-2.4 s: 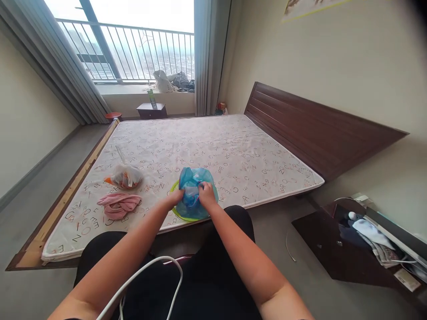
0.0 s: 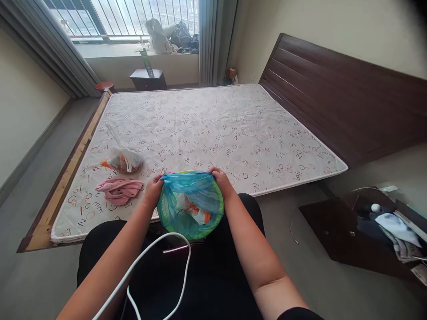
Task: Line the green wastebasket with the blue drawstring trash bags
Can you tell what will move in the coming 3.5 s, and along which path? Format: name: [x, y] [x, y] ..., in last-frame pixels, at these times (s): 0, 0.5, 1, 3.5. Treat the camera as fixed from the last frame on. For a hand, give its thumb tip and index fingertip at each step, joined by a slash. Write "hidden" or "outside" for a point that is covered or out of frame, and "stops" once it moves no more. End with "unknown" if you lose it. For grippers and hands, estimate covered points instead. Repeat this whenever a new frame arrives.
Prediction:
crumpled white and orange plastic bag: [194, 209] [196, 200] [201, 199] [151, 162]
left hand: [167, 179]/[170, 179] [177, 194]/[174, 194] [206, 210]/[208, 195] [169, 199]/[175, 202]

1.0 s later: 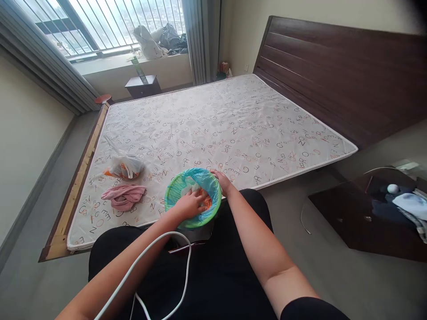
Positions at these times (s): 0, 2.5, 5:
blue drawstring trash bag: [193, 196] [196, 201] [125, 199]
green plastic wastebasket: [193, 199] [198, 201] [201, 183]
crumpled white and orange plastic bag: [199, 196] [152, 164] [152, 164]
left hand: [206, 207]/[208, 192] [169, 200]/[176, 202] [111, 216]/[114, 214]
right hand: [213, 169]/[207, 173] [215, 179]/[214, 184] [160, 227]/[160, 227]

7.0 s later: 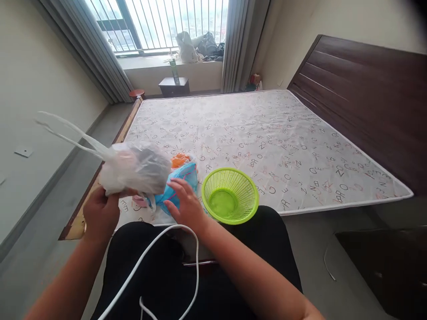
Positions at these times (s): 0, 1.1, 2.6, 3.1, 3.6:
white shopping bag with orange lettering: hidden [126, 257] [186, 249] [156, 216] [128, 186]
black plastic bag: hidden hidden hidden [163, 142] [168, 161]
right hand: [165, 204]/[162, 189] [149, 234]/[140, 226] unknown

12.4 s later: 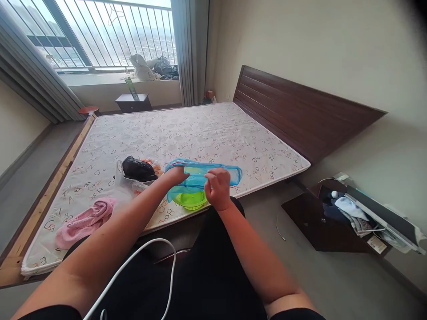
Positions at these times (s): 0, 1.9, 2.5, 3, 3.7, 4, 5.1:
blue drawstring trash bag: [199, 177] [190, 187] [192, 191] [187, 195] [186, 196] stops
left hand: [189, 174]/[187, 166] [179, 187]/[170, 180] [178, 192]/[172, 188] [169, 184]/[162, 182] [171, 187]/[177, 191] [169, 198]/[167, 193] [166, 193]/[168, 188]
right hand: [208, 177]/[203, 173] [205, 188]/[208, 187] [212, 188]/[211, 185] [206, 180]/[206, 177] [210, 178]/[198, 185] [184, 199]/[181, 190] unknown

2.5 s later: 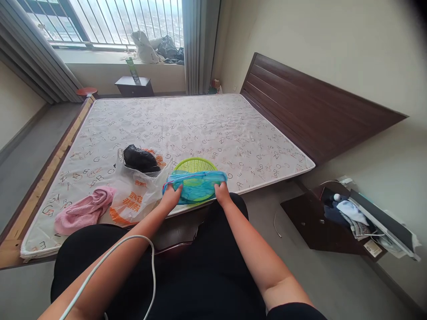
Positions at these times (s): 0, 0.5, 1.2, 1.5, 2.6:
blue drawstring trash bag: [195, 186] [190, 189] [189, 190] stops
green plastic wastebasket: [195, 180] [195, 180] [188, 187] [179, 185] [125, 193]
left hand: [181, 185]/[175, 181] [172, 177]/[165, 174] [174, 180]/[180, 184] [172, 191]/[169, 186] [169, 186]/[170, 181]
right hand: [217, 184]/[215, 181] [211, 175]/[210, 172] [215, 174]/[202, 179] [188, 193]/[184, 184] unknown

